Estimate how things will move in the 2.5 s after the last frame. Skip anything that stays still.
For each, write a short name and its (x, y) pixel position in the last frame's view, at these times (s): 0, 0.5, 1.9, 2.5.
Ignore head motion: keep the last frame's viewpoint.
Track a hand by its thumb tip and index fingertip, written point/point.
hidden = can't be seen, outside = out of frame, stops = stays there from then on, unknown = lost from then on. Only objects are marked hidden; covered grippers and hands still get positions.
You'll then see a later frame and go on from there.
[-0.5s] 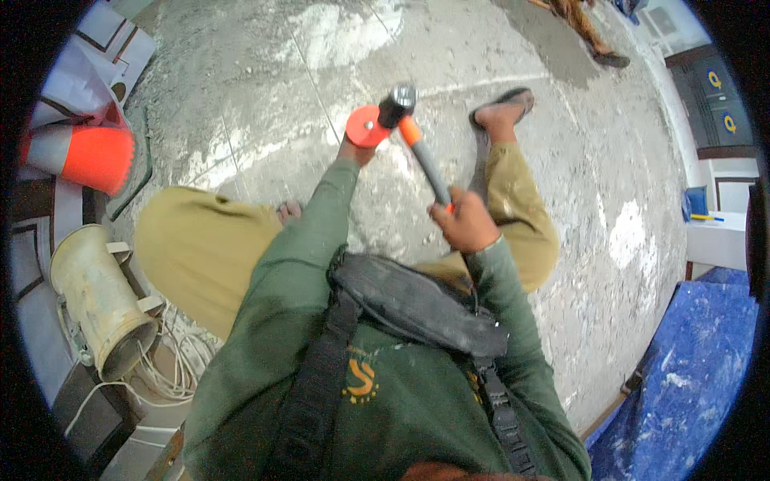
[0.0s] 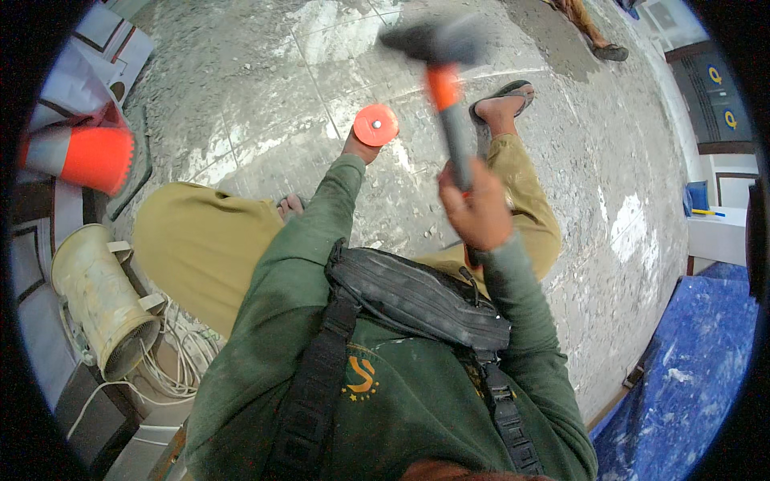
hammer with orange and gray handle: (449, 106) (441, 167) (437, 199) (444, 183)
chisel with orange hand guard: (375, 125) (348, 114) (362, 104) (388, 122)
left hand: (384, 134)/(382, 123) (370, 111)/(359, 105) (385, 102)/(373, 98) (402, 130)/(394, 113)
right hand: (441, 180)/(452, 177) (445, 220)/(455, 228) (437, 233)/(445, 241) (446, 223)/(450, 233)

